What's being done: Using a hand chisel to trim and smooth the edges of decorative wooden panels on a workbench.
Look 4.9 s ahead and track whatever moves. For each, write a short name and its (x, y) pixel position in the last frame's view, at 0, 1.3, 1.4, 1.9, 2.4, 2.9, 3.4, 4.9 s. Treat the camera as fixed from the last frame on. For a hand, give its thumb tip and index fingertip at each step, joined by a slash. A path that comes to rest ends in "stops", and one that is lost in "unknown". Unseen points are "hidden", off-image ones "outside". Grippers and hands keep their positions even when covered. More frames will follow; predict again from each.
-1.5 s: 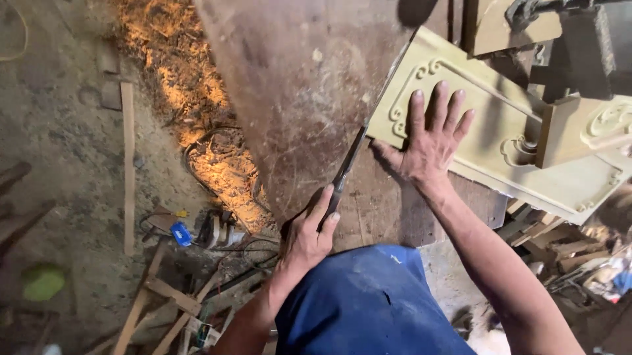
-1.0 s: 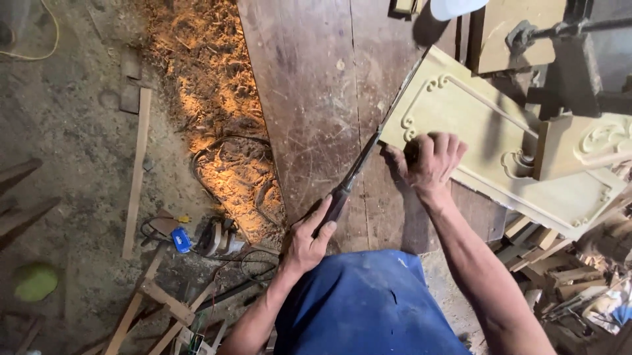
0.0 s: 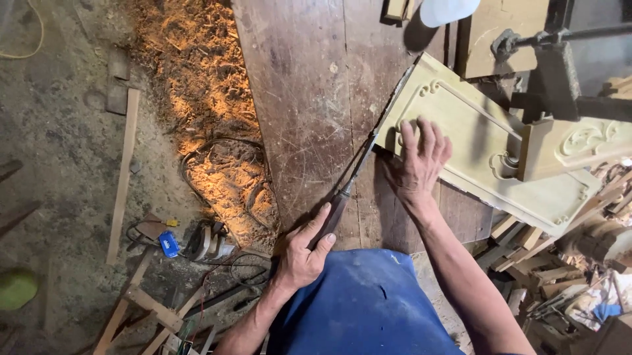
hand chisel with dark wooden handle: (346, 191) (343, 194) (343, 193) (341, 184) (352, 190) (372, 198) (378, 199) (379, 201)
long pale wooden panel with carved border and handle motif: (502, 160) (503, 147) (502, 148) (496, 149) (504, 160) (523, 156) (515, 151) (522, 149)
left hand: (333, 234)/(331, 204) (328, 239)/(323, 211) (327, 239)/(323, 211) (325, 226)/(323, 197) (335, 229)/(336, 200) (355, 237)/(355, 206) (367, 236)/(364, 210) (366, 242)/(362, 215)
right hand: (386, 155)/(403, 123) (387, 146)/(400, 140) (387, 146)/(399, 141) (390, 145)/(395, 144) (413, 158)/(419, 154) (418, 170)/(439, 138) stops

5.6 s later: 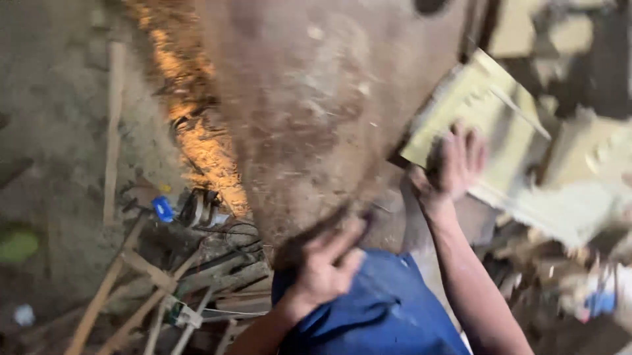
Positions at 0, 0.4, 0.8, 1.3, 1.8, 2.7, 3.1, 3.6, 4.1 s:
hand chisel with dark wooden handle: (367, 215) (383, 185) (371, 191) (371, 190) (394, 173) (396, 164) (392, 174) (399, 162) (409, 152)
long pale wooden panel with carved border and handle motif: (523, 173) (543, 165) (544, 157) (538, 155) (525, 175) (539, 156) (532, 161) stops
left hand: (358, 250)/(360, 225) (360, 231)/(361, 201) (353, 237)/(351, 208) (352, 235)/(349, 205) (378, 216)/(382, 182) (375, 214)/(373, 180) (374, 222)/(373, 190) (381, 208)/(385, 173) (391, 201)/(396, 165)
right hand: (415, 163)/(445, 134) (417, 169)/(445, 132) (419, 168)/(442, 135) (414, 169)/(442, 132) (435, 149)/(443, 133) (416, 166)/(443, 134) (414, 169)/(447, 132) (437, 152)/(442, 131) (436, 147)/(442, 132)

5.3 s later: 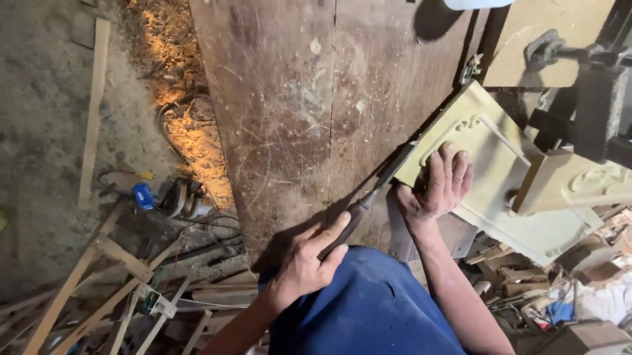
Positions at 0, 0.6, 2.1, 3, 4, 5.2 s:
hand chisel with dark wooden handle: (366, 201) (371, 198) (181, 264) (266, 278) (241, 306) (264, 317)
long pale wooden panel with carved border and handle motif: (512, 197) (507, 197) (402, 208) (394, 188) (400, 250) (389, 227)
left hand: (343, 245)/(345, 215) (352, 240)/(360, 211) (208, 295)/(182, 274) (277, 312)/(262, 289) (250, 335)/(234, 316) (268, 345)/(256, 330)
right hand: (411, 180)/(436, 155) (421, 173)/(429, 155) (424, 216)/(444, 206) (479, 274)/(469, 286) (360, 316)/(355, 316) (373, 285)/(376, 282)

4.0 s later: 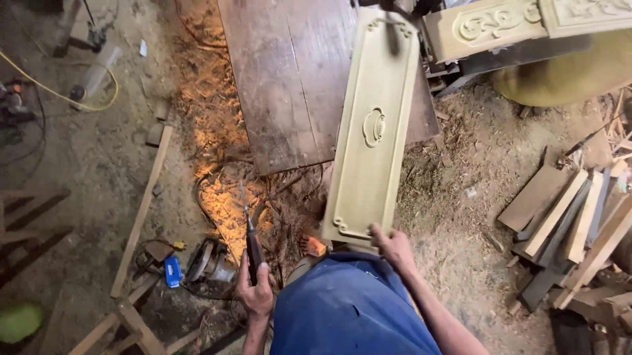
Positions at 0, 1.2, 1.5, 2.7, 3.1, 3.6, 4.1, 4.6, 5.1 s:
hand chisel with dark wooden handle: (251, 231) (269, 213) (296, 238) (306, 290) (305, 287) (304, 284) (303, 286) (302, 280) (317, 210)
long pale wooden panel with carved border and handle motif: (373, 127) (359, 114) (366, 114) (363, 105) (364, 103) (368, 102) (368, 101) stops
left hand: (261, 265)/(245, 251) (277, 247)/(263, 231) (298, 277)/(286, 257) (303, 346)/(291, 316) (300, 344)/(290, 315) (295, 340)/(286, 309) (294, 341)/(283, 309) (293, 334)/(283, 301) (306, 260)/(297, 228)
right hand: (371, 224)/(372, 243) (371, 183)/(376, 188) (376, 175)/(379, 183) (380, 162)/(383, 174) (381, 163)/(385, 175) (386, 162)/(389, 174) stops

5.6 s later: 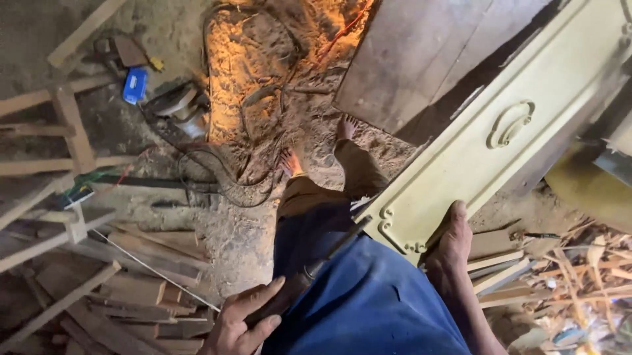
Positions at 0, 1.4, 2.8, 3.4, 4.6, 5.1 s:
hand chisel with dark wooden handle: (313, 268) (300, 265) (299, 261) (290, 266) (297, 260) (336, 220)
left hand: (275, 319)/(283, 280) (264, 310)/(272, 274) (265, 314)/(271, 274) (252, 318)/(259, 279) (260, 306)/(267, 269) (307, 267)/(309, 226)
right hand: (463, 203)/(444, 206) (453, 197)/(435, 193) (451, 198)/(432, 187) (452, 197)/(434, 189) (453, 197)/(431, 187) (451, 197)/(427, 188)

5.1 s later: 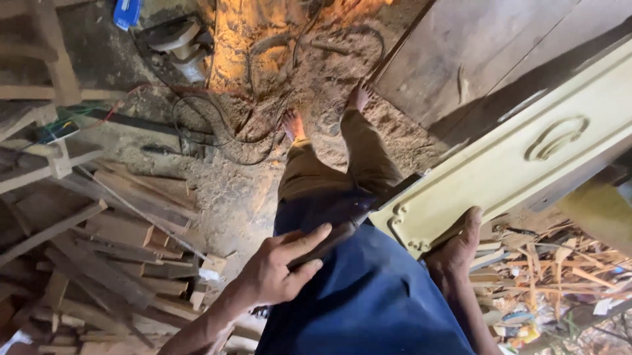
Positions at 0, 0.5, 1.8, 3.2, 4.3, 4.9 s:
hand chisel with dark wooden handle: (357, 220) (364, 202) (377, 193) (407, 185) (472, 154) (473, 162)
long pale wooden panel with carved border and handle motif: (555, 139) (550, 140) (547, 133) (541, 138) (529, 141) (523, 145)
left hand: (318, 263)/(327, 223) (322, 240)/(332, 204) (337, 240)/(348, 199) (378, 222)/(388, 184) (435, 200)/(449, 162) (437, 198)/(459, 162)
right hand: (479, 211)/(451, 193) (472, 210)/(450, 195) (466, 202)/(447, 185) (466, 206)/(442, 202) (461, 206)/(445, 231) (455, 212)/(444, 238)

